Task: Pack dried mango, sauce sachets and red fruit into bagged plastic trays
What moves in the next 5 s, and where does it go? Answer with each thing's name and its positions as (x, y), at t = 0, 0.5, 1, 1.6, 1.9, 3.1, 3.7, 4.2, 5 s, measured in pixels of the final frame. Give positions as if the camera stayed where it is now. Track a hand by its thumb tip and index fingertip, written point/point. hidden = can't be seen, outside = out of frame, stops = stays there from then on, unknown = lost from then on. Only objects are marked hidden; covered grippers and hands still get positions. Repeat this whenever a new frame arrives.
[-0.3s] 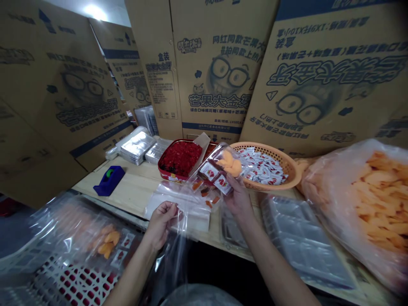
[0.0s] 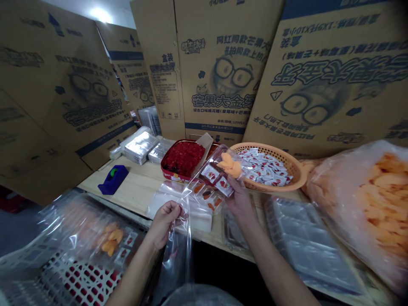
filled clear plastic tray: (217, 178) (213, 172) (215, 172) (215, 182) (216, 181) (199, 197) (191, 215) (180, 241) (119, 251)
clear plastic bag: (178, 242) (185, 239) (191, 248) (181, 253) (184, 246) (191, 239) (191, 240) (178, 238) (111, 251)
left hand: (181, 206)/(178, 211) (188, 212)/(185, 219) (185, 216)/(183, 219) (179, 209)/(178, 215) (180, 209)/(181, 211) (188, 193)/(191, 193) (180, 186)/(187, 188) (165, 195)/(167, 197) (94, 245)/(98, 246)
right hand: (228, 176)/(232, 171) (228, 171)/(230, 167) (229, 172)/(233, 167) (226, 178)/(229, 173) (227, 179)/(231, 173) (207, 182)/(205, 177) (202, 181)/(202, 176) (185, 200)/(187, 201) (235, 199)/(237, 189)

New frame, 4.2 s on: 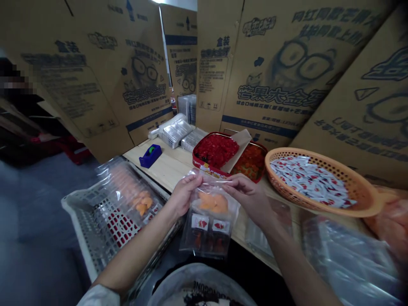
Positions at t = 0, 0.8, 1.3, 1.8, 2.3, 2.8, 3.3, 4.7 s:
filled clear plastic tray: (210, 223) (152, 214) (155, 214) hidden hidden hidden hidden hidden
clear plastic bag: (209, 219) (147, 211) (151, 210) hidden hidden hidden hidden hidden
clear compartment tray: (351, 268) (351, 268) (351, 268) (351, 268) (351, 268) (361, 274) (386, 272) outside
left hand: (204, 178)/(204, 180) (136, 202)/(137, 204) unknown
right hand: (224, 187)/(225, 188) (280, 202)/(284, 193) (347, 233)/(337, 221) unknown

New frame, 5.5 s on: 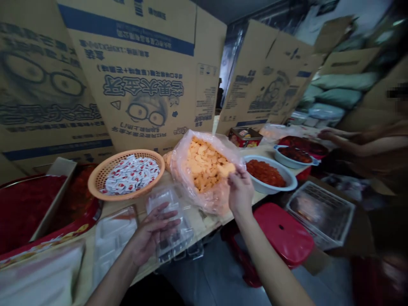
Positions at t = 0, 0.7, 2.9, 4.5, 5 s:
clear compartment tray: (168, 221) (170, 220) (146, 229) (65, 276) (41, 289)
dried mango slices: (226, 170) hidden (139, 207) (29, 252) outside
dried mango slice: hidden hidden hidden (55, 236) (27, 250)
left hand: (170, 222)/(169, 205) (166, 220)/(165, 204) (143, 230)/(144, 217) (27, 293)/(35, 260) outside/(4, 277)
right hand: (229, 176)/(232, 169) (255, 181)/(259, 176) unknown

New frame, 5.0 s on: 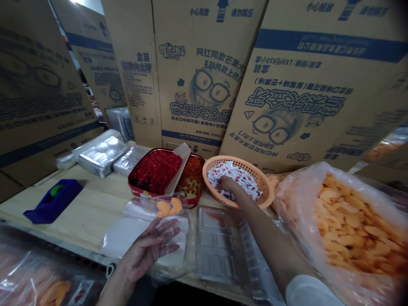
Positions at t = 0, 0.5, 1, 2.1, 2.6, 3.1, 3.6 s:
clear compartment tray: (167, 234) (162, 232) (158, 234) (137, 230) (135, 223) (128, 222) (127, 216)
dried mango slices: (163, 208) (155, 208) (149, 209) (121, 211) (116, 209) (110, 208) (109, 203)
dried mango slice: (176, 206) (167, 204) (159, 206) (135, 205) (129, 202) (122, 201) (122, 196)
white and red sauce sachets: hidden (204, 190) (159, 227) (132, 226) (128, 222) (121, 220) (122, 213)
left hand: (162, 237)/(165, 216) (152, 250)/(157, 216) (143, 257)/(151, 215) (116, 251)/(122, 219) (111, 247)/(117, 214) (106, 245)/(111, 216) (108, 237)/(114, 206)
right hand: (213, 180)/(215, 178) (199, 186)/(199, 187) (161, 211)/(159, 212) (186, 188)/(183, 189) (157, 178)/(153, 178) (147, 179)/(146, 180) (143, 187)/(142, 186)

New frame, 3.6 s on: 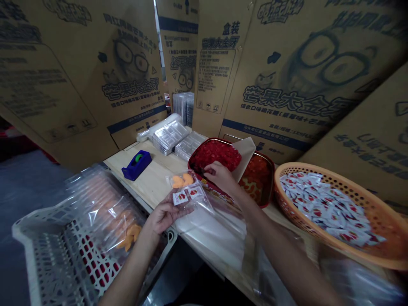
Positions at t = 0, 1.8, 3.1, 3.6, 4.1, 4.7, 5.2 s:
clear compartment tray: (191, 199) (193, 202) (197, 198) (199, 200) (202, 213) (204, 220) (207, 225)
clear plastic tray lid: (268, 263) (268, 263) (268, 263) (268, 263) (268, 263) (275, 264) (284, 277)
dried mango slices: (178, 181) (180, 183) (185, 179) (186, 181) (192, 191) (195, 196) (198, 199)
dried mango slice: (188, 178) (191, 180) (195, 177) (196, 179) (203, 190) (206, 195) (211, 199)
white and red sauce sachets: (187, 195) (189, 197) (195, 192) (196, 194) (202, 207) (202, 214) (206, 220)
dark dried fruit piece: (203, 171) (197, 218) (202, 213) (204, 217) (211, 233) (210, 241) (213, 250)
red fruit piece: hidden hidden (212, 206) (214, 209) (221, 225) (222, 233) (226, 242)
red fruit pieces: hidden hidden hidden hidden (196, 230) (195, 238) (198, 244)
left hand: (177, 212)/(180, 185) (180, 213)/(184, 186) (186, 209)/(189, 182) (186, 212)/(190, 185) (191, 225)/(195, 198) (191, 230)/(194, 201) (193, 236)/(198, 204)

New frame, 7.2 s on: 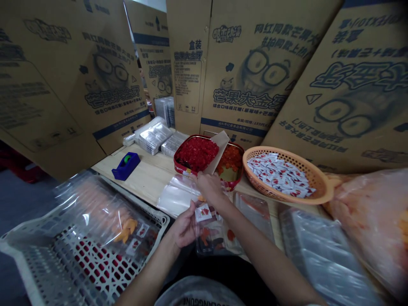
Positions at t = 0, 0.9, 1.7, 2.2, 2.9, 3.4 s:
clear compartment tray: (210, 221) (206, 214) (256, 221) (252, 215) (225, 221) (234, 216)
clear plastic tray lid: (212, 219) (206, 213) (258, 219) (254, 213) (227, 219) (235, 215)
dried mango slices: hidden (198, 189) (260, 193) (256, 187) (223, 190) (236, 191)
dried mango slice: hidden (208, 190) (274, 200) (268, 194) (235, 193) (248, 196)
white and red sauce sachets: (205, 213) (205, 209) (259, 212) (253, 209) (226, 215) (235, 212)
dark dried fruit piece: (217, 243) (207, 238) (249, 237) (244, 236) (222, 244) (226, 236)
red fruit piece: (231, 235) (221, 231) (266, 243) (259, 240) (237, 242) (241, 238)
red fruit pieces: (204, 238) (194, 229) (239, 221) (232, 218) (209, 231) (216, 220)
clear plastic bag: (178, 197) (178, 197) (193, 203) (210, 191) (202, 217) (201, 204)
left hand: (194, 200)/(208, 203) (196, 206)/(199, 196) (205, 196)/(207, 194) (204, 178)/(201, 180) (195, 194)/(196, 193) (191, 194)/(188, 197)
right hand: (191, 175)/(199, 180) (214, 182)/(215, 178) (269, 210)/(268, 204) (261, 205)/(261, 200) (232, 207)/(232, 203) (242, 207)/(243, 203)

